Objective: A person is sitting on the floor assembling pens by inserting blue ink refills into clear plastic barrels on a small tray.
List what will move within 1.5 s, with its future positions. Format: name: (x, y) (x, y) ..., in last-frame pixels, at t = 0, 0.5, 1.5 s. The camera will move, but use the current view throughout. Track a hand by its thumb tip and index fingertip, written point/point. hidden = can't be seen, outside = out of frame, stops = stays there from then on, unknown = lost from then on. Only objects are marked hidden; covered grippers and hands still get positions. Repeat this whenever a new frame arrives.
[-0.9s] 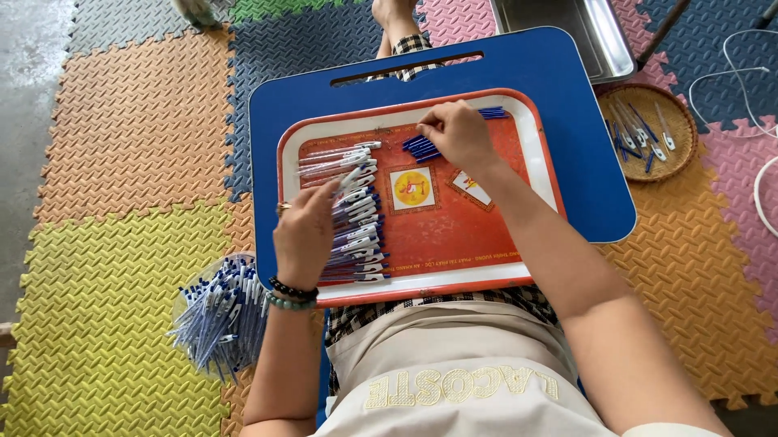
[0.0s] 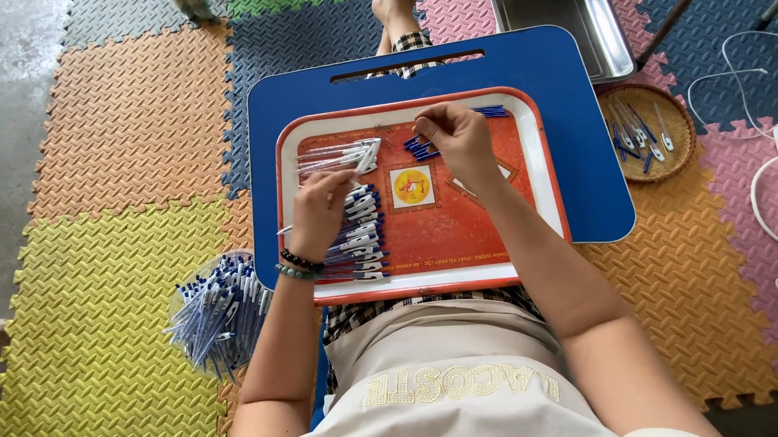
clear pen barrel with white clip: (331, 194) (403, 195) (405, 195)
short blue pen plunger: (419, 125) (418, 155) hidden
left hand: (349, 184)/(356, 173) (394, 208)/(400, 195) (405, 213)/(408, 190)
right hand: (419, 120)/(419, 119) (428, 143)/(429, 141) (488, 122)/(492, 118)

